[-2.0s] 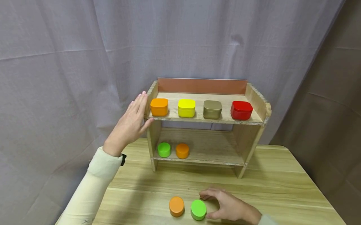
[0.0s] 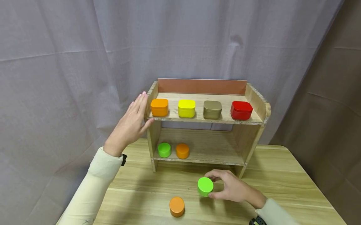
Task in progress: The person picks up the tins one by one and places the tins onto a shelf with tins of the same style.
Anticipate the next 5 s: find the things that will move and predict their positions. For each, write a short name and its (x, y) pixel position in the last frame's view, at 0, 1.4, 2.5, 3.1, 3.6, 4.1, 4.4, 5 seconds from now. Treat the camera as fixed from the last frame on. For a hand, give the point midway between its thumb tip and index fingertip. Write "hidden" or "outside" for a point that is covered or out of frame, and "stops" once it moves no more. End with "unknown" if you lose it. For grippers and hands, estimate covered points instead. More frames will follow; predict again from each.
round green tin: (205, 186) (205, 153) stops
right hand: (211, 186) (211, 154) (213, 153) (216, 164) (203, 179) (194, 193) (189, 200) (183, 205)

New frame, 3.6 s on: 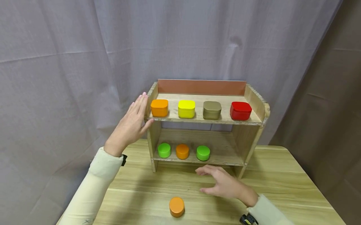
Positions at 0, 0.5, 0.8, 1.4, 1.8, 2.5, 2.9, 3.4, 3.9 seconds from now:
round orange tin: (177, 207) (177, 207) (177, 207) (177, 207) (176, 208) (188, 199) (201, 190) (221, 177) (230, 163)
right hand: (202, 179) (193, 193) (189, 200) (183, 205) (182, 207) (194, 197) (207, 190) (226, 176) (235, 163)

